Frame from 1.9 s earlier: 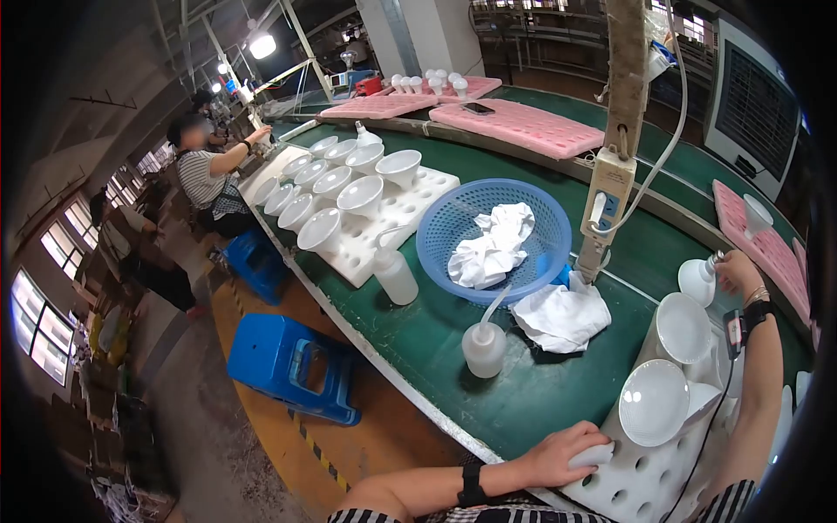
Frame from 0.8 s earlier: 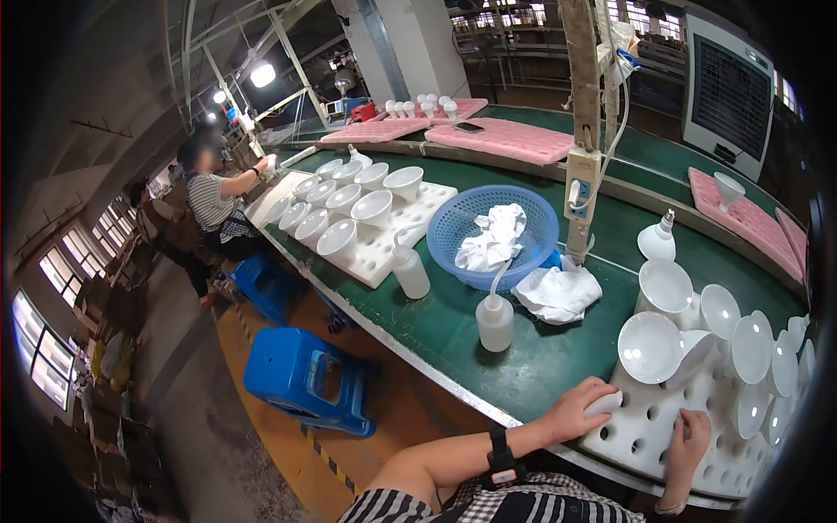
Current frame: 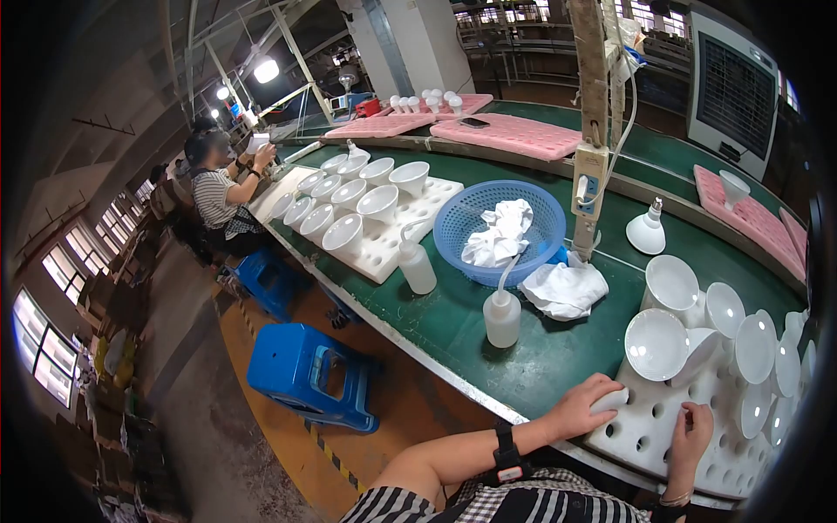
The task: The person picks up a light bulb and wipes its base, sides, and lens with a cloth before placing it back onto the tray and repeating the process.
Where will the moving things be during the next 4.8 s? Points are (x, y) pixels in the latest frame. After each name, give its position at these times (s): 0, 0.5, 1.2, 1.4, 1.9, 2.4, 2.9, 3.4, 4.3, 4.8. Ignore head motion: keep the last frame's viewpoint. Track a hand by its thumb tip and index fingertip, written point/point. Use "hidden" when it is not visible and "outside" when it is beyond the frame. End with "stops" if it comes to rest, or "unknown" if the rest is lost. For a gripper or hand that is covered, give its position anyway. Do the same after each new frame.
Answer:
white reflector light bulb: (698, 350) (698, 350) (698, 350) (698, 350) (698, 350) (694, 346) (695, 344) (712, 373) (670, 410) (638, 429)
right hand: (683, 416)/(686, 410) (683, 416)/(687, 410) (684, 414)/(686, 410) (684, 417)/(688, 408) (678, 398)/(709, 347) (673, 383)/(713, 338) (673, 368)/(711, 323) (708, 404)/(735, 359) (653, 450)/(682, 412) (631, 437)/(657, 398)

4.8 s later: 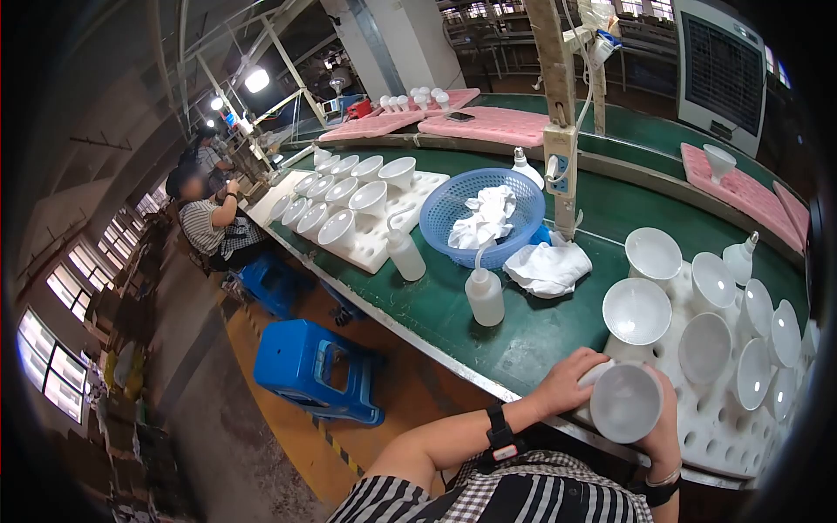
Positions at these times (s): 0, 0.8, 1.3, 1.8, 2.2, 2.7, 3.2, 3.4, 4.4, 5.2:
folded white cloth: (595, 373) (680, 408) (680, 406) (689, 396) (670, 435) (665, 372) (653, 369) (650, 384) (642, 390) (634, 400)
white reflector light bulb: (626, 401) (641, 432) (672, 395) (675, 424) (675, 394) (653, 419) (651, 417) (650, 411) stops
left hand: (597, 385)/(605, 357) (662, 437)/(688, 404) (657, 447)/(688, 426) (671, 416)/(700, 386) (647, 446)/(680, 438) (655, 385)/(669, 362) (656, 409)/(668, 352) (652, 421)/(666, 361) (642, 413)/(663, 361) (626, 424)/(659, 373)
right hand: (619, 409)/(643, 368) (650, 416)/(644, 402) (635, 387)/(634, 363) (629, 390)/(619, 362) (661, 404)/(661, 384) (642, 413)/(656, 392) (647, 421)/(659, 407) (653, 416)/(661, 409) (647, 425)/(666, 393) (641, 439)/(666, 393)

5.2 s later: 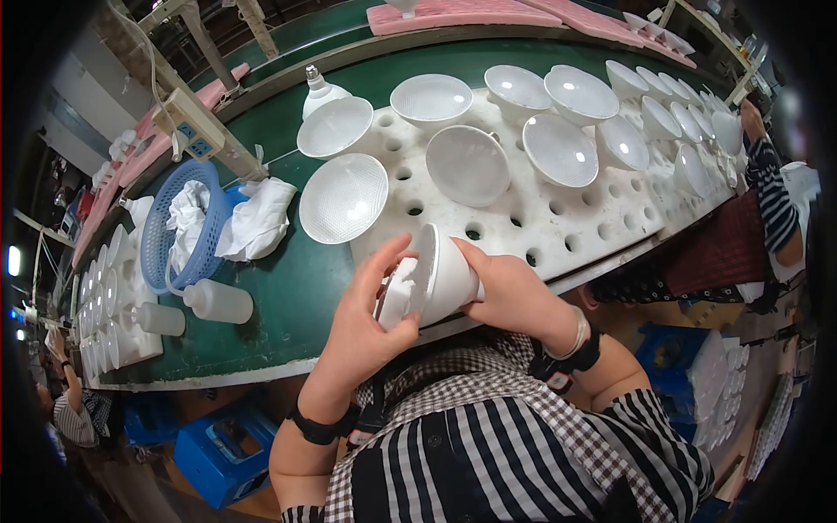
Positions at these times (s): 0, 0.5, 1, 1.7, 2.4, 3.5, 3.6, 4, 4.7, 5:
folded white cloth: (398, 290) (410, 261) (416, 272) (429, 227) (405, 234) (414, 274) (419, 277) (411, 283) (421, 230) (434, 270)
white reflector light bulb: (442, 275) (447, 293) (460, 264) (455, 278) (469, 277) (458, 273) (463, 288) (461, 267) (454, 279) (466, 270)
left hand: (412, 320)/(406, 239) (432, 292)/(420, 211) (431, 301)/(424, 220) (452, 260)/(443, 192) (430, 240)/(410, 206) (438, 299)/(424, 244) (442, 302)/(431, 245) (431, 309)/(426, 257) (437, 255)/(434, 214) (446, 295)/(448, 231)
right hand: (468, 304)/(451, 243) (463, 313)/(449, 243) (482, 285)/(470, 218) (480, 292)/(469, 227) (493, 289)/(487, 223) (481, 289)/(473, 228) (488, 302)/(470, 244) (484, 295)/(471, 237) (491, 291)/(466, 226) (495, 283)/(475, 218)

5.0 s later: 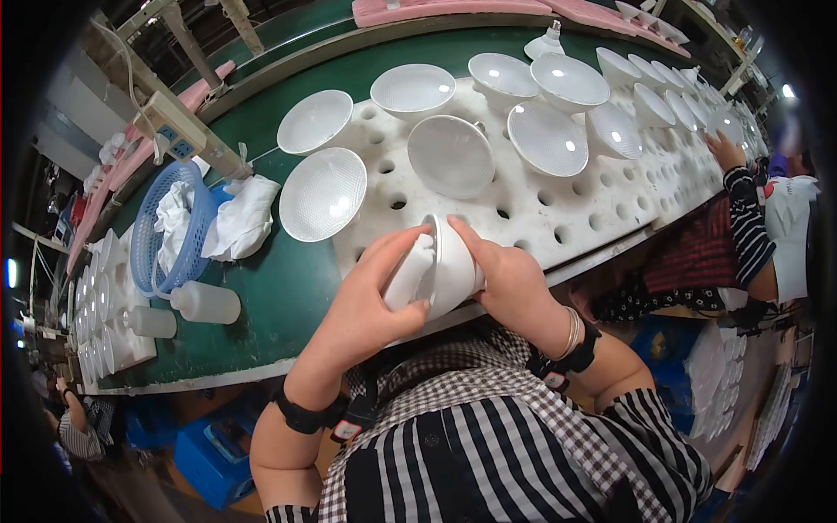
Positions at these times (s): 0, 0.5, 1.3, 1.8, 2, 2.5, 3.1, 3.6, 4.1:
folded white cloth: (409, 272) (432, 294) (395, 244) (406, 247) (439, 260) (385, 246) (430, 252) (387, 254) (393, 216)
white reflector light bulb: (447, 268) (454, 252) (506, 253) (472, 226) (503, 225) (461, 244) (498, 245) (481, 285) (463, 249)
left hand: (422, 298)/(425, 230) (436, 316)/(438, 266) (406, 266)/(395, 228) (429, 267)/(409, 214) (463, 289)/(448, 221) (421, 265)/(410, 231) (435, 283)/(435, 243) (430, 274)/(417, 242) (442, 236)/(419, 196)
right hand: (478, 281)/(455, 214) (473, 283)/(456, 212) (501, 292)/(474, 227) (502, 275)/(505, 214) (470, 271)/(470, 231) (522, 269)/(544, 165) (528, 250)/(490, 212) (527, 228)/(451, 255) (490, 248)/(463, 227)

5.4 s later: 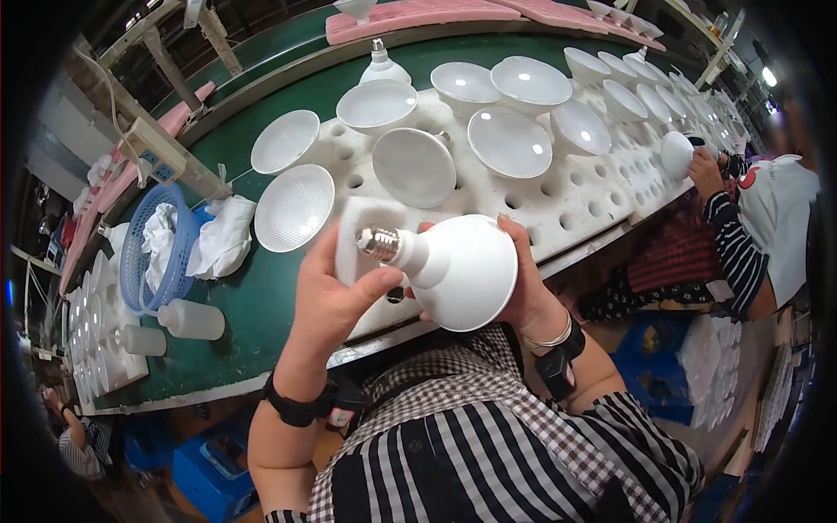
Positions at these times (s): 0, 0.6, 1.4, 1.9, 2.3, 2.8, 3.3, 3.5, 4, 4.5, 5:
folded white cloth: (358, 233) (355, 228) (354, 230) (458, 252) (339, 213) (175, 162) (208, 114) (212, 115) (209, 114) (242, 177) (247, 212)
white reflector light bulb: (454, 268) (439, 264) (436, 251) (431, 222) (441, 253) (228, 96) (232, 106) (239, 107) (218, 142) stops
left hand: (400, 270)/(383, 220) (383, 233)/(382, 219) (375, 217)/(378, 202) (433, 284)/(460, 257) (371, 236)/(353, 188) (176, 132)/(195, 124) (222, 112)/(212, 113) (226, 114)/(216, 115) (222, 110)/(209, 114) (258, 182)/(247, 169) (264, 218)/(248, 200)
right hand: (503, 210)/(427, 227) (457, 307)/(488, 187) (512, 237)/(437, 218) (500, 213)/(438, 217) (511, 209)/(428, 220) (453, 256)/(439, 224) (464, 248)/(462, 232) (462, 250)/(458, 237) (460, 248)/(456, 236) (439, 262)/(434, 243) (305, 243)/(299, 206)

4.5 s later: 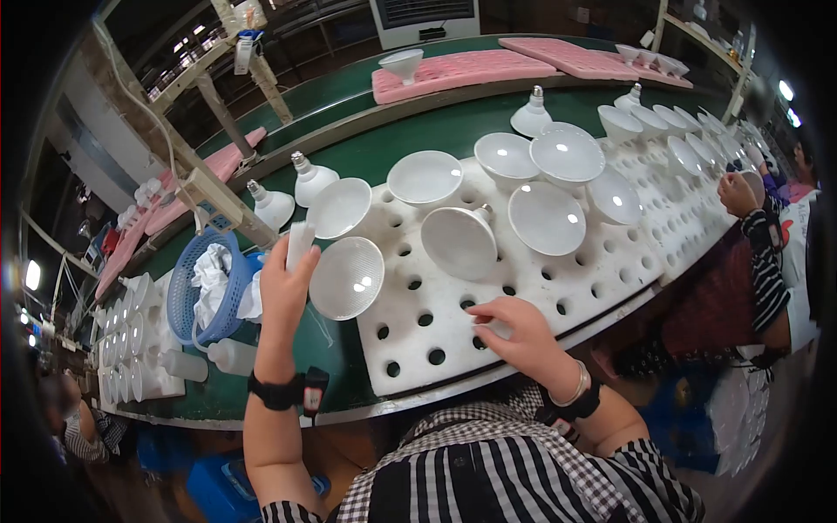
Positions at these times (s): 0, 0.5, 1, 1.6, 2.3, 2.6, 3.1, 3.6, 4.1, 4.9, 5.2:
folded white cloth: (299, 243) (303, 272) (465, 346) (589, 314) (508, 266) (553, 349) (566, 341) (496, 285) (459, 308) (439, 280) (379, 276)
white reflector light bulb: (347, 278) (347, 277) (445, 314) (543, 300) (531, 308) (543, 296) (536, 305) (538, 311) (544, 300) (478, 315) (456, 310)
left hand: (315, 250)/(304, 235) (319, 280)/(303, 261) (463, 367)/(472, 326) (581, 342)/(598, 314) (507, 275)/(506, 247) (543, 373)/(560, 348) (538, 348)/(559, 320) (491, 302)/(493, 272) (470, 338)/(466, 302) (461, 302)/(443, 269) (406, 287)/(393, 261)
right hand: (477, 334)/(474, 316) (355, 306)/(351, 271) (438, 332)/(441, 312) (529, 317)/(534, 298) (529, 320)/(533, 300) (526, 309)/(526, 288) (526, 328)/(520, 297) (519, 320)/(521, 286) (524, 316)/(531, 277) (470, 363)/(464, 357) (496, 329)/(502, 311)

